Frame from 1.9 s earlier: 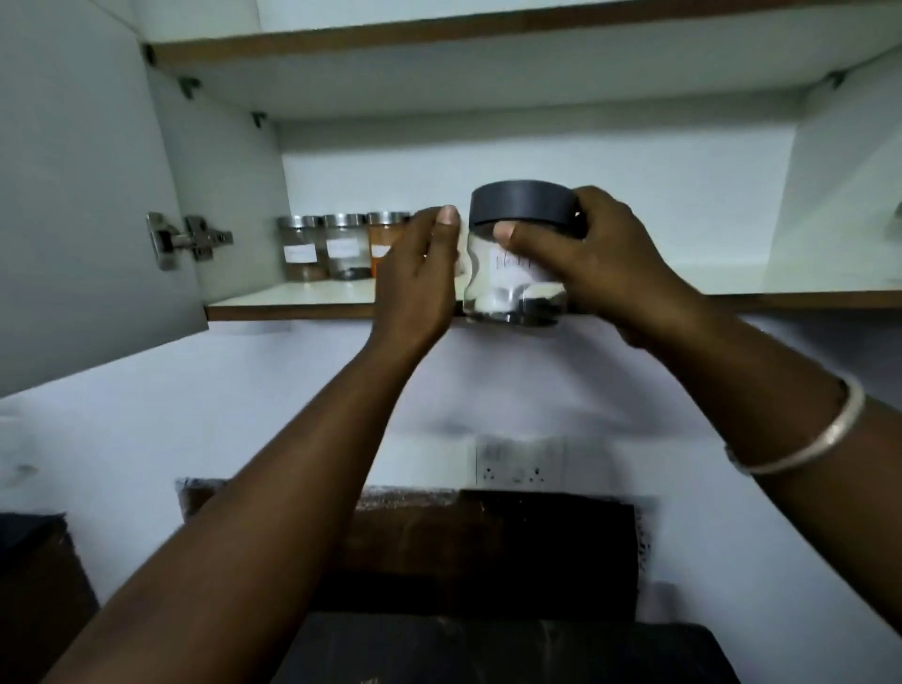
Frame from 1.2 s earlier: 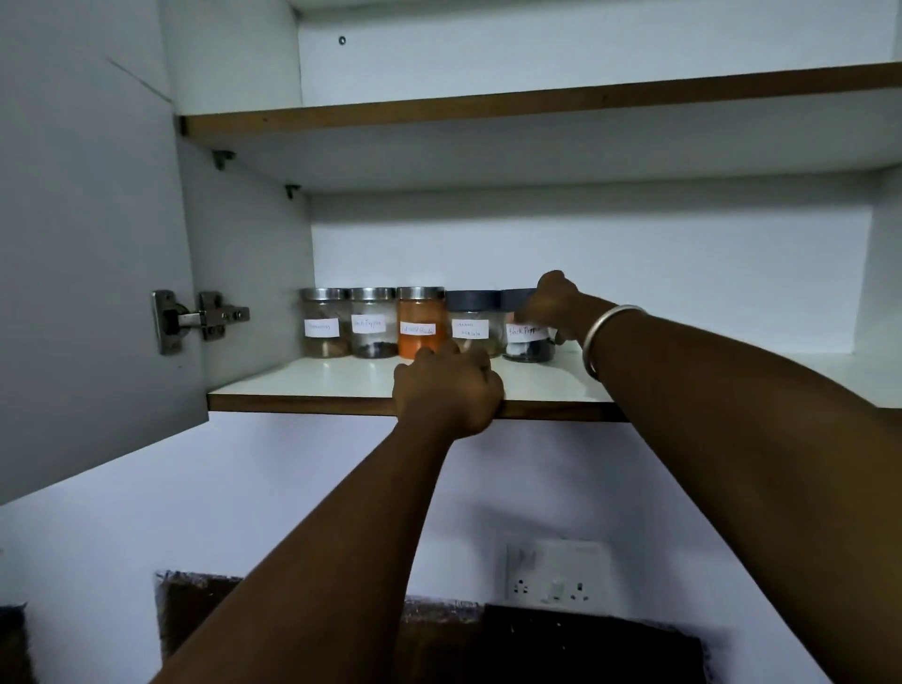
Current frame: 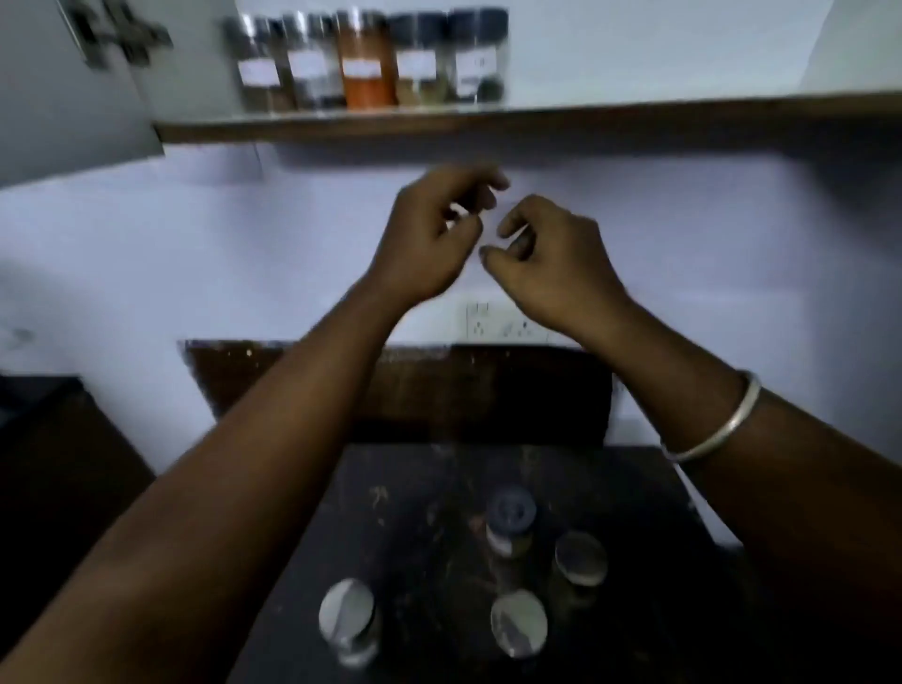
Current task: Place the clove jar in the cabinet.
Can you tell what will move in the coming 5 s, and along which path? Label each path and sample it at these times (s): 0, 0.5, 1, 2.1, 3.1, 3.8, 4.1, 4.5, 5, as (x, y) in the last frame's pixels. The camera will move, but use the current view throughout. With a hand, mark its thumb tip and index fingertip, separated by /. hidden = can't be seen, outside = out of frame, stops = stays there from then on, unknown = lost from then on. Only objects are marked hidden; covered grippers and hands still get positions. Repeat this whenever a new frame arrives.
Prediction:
cloves jar with steel lid: (519, 628) (508, 626) (501, 625) (519, 504) (518, 380) outside (560, 18) (531, 41) (536, 43)
left hand: (463, 234)/(497, 199) (488, 649)/(515, 583) (495, 660)/(495, 566) (463, 410)/(492, 379) (456, 317)/(488, 296) outside/(483, 30) (477, 73)/(469, 76) stops
right hand: (486, 248)/(501, 239) (494, 665)/(490, 611) (491, 647)/(494, 591) (562, 382)/(528, 408) (503, 368)/(547, 260) outside (534, 1)/outside (512, 35)/(550, 7) (515, 52)/(573, 10)

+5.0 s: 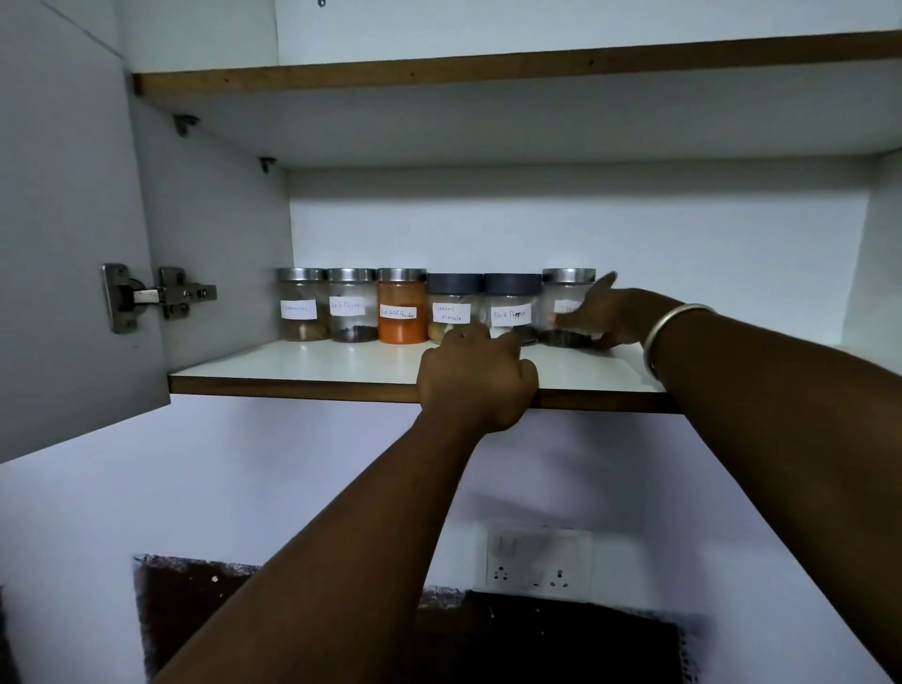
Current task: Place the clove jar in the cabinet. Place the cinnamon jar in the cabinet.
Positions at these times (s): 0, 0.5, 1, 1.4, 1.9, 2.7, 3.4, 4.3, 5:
cinnamon jar with steel lid: outside outside outside outside outside outside outside outside (713, 275)
left hand: (520, 355)/(507, 349) (527, 363)/(523, 368) outside outside outside outside outside outside (593, 261)/(574, 280)
right hand: (548, 316)/(600, 283) (562, 372)/(567, 376) outside outside outside outside outside outside (671, 286)/(748, 206)

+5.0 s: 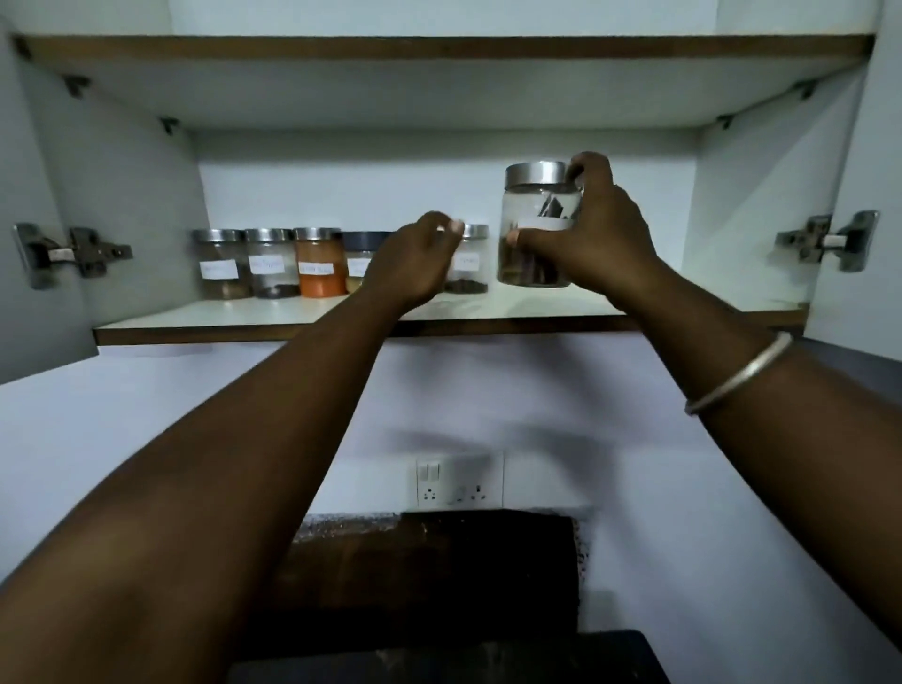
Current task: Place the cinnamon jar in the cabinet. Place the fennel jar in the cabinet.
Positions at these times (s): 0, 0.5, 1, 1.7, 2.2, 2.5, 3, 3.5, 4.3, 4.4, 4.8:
cinnamon jar with steel lid: (537, 224) (511, 260) stops
left hand: (458, 216)/(454, 234) (447, 297)/(441, 302) (448, 297)/(441, 309) (457, 304)/(452, 335) outside outside outside outside/(382, 672) outside/(436, 638) outside/(443, 634) outside/(459, 612)
right hand: (506, 233)/(563, 172) (500, 271)/(528, 234) (493, 277)/(531, 228) (459, 350)/(489, 343) outside outside outside outside/(424, 673) outside/(477, 650) outside/(481, 648) outside/(497, 629)

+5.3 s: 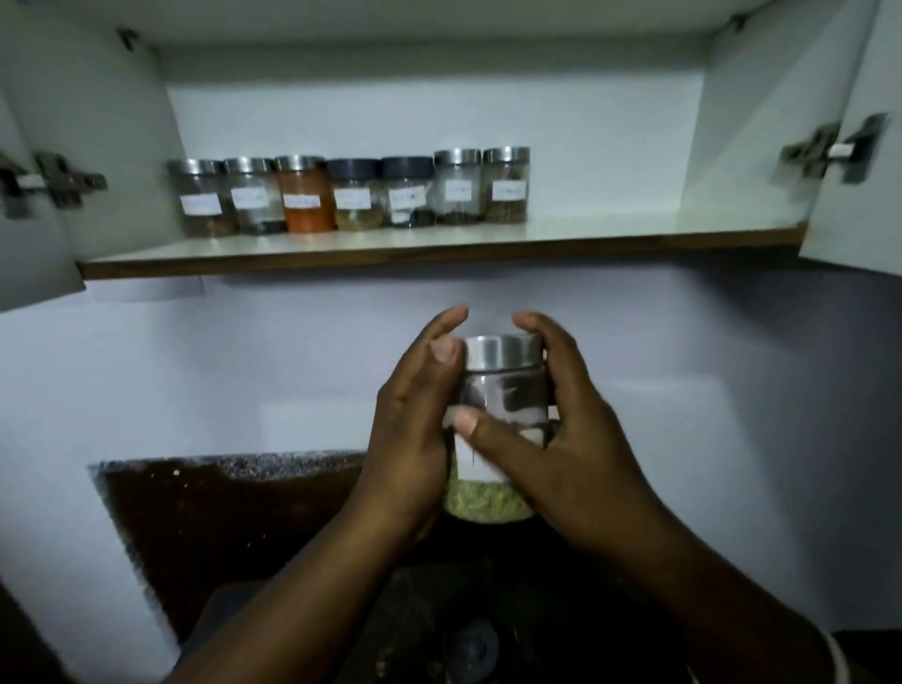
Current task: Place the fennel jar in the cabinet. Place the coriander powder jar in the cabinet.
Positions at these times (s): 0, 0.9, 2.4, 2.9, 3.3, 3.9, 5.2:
fennel jar with steel lid: (498, 429) (549, 185) hidden hidden hidden hidden (546, 181)
coriander powder jar with dark lid: (475, 653) (475, 653) (475, 653) (460, 670) outside (480, 657) (538, 467)
left hand: (459, 344)/(478, 309) (474, 224)/(462, 235) (477, 559)/(485, 541) outside outside (441, 548)/(467, 530) (472, 348)/(495, 349)
right hand: (466, 423)/(506, 311) (535, 189)/(563, 173) (482, 580)/(480, 553) outside/(441, 625) outside (495, 545)/(471, 549) (522, 446)/(554, 332)

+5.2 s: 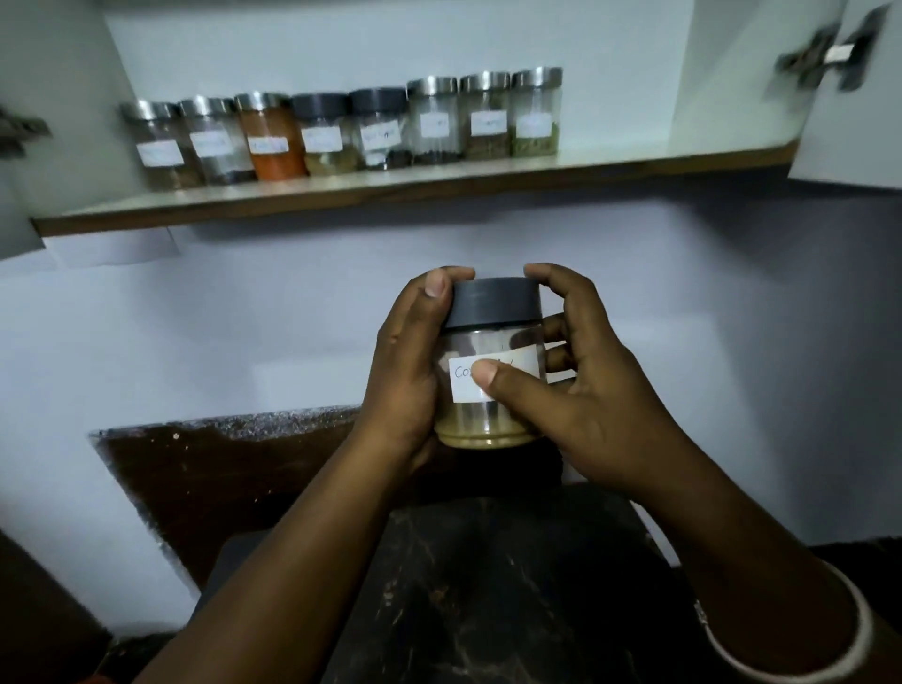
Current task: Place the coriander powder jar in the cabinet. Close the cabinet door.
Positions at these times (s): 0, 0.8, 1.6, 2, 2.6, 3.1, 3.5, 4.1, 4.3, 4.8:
coriander powder jar with dark lid: (490, 364) (568, 69) (581, 118) (580, 120) (594, 107) stops
left-hinged wooden cabinet door: (13, 212) (13, 212) (13, 212) (13, 212) (13, 212) (13, 212) (13, 212) hidden hidden outside
left hand: (444, 279)/(471, 284) (476, 145)/(463, 155) (479, 158)/(459, 172) (480, 156)/(458, 177) (443, 143)/(452, 148) outside unknown
right hand: (493, 368)/(527, 257) (548, 77)/(598, 10) (569, 131)/(591, 124) (566, 132)/(587, 124) (452, 163)/(484, 161) outside unknown

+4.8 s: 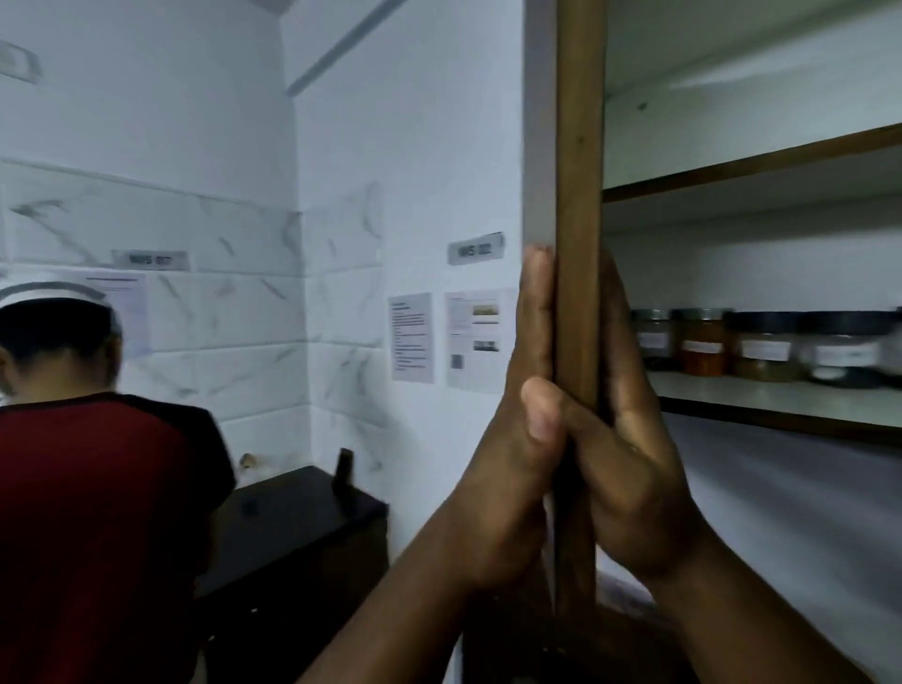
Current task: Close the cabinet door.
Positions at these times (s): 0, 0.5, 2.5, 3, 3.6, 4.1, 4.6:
left-hinged wooden cabinet door: (578, 240) (730, 204) hidden hidden (727, 186) stops
left hand: (588, 375)/(555, 308) outside unknown
right hand: (524, 384)/(567, 261) outside unknown

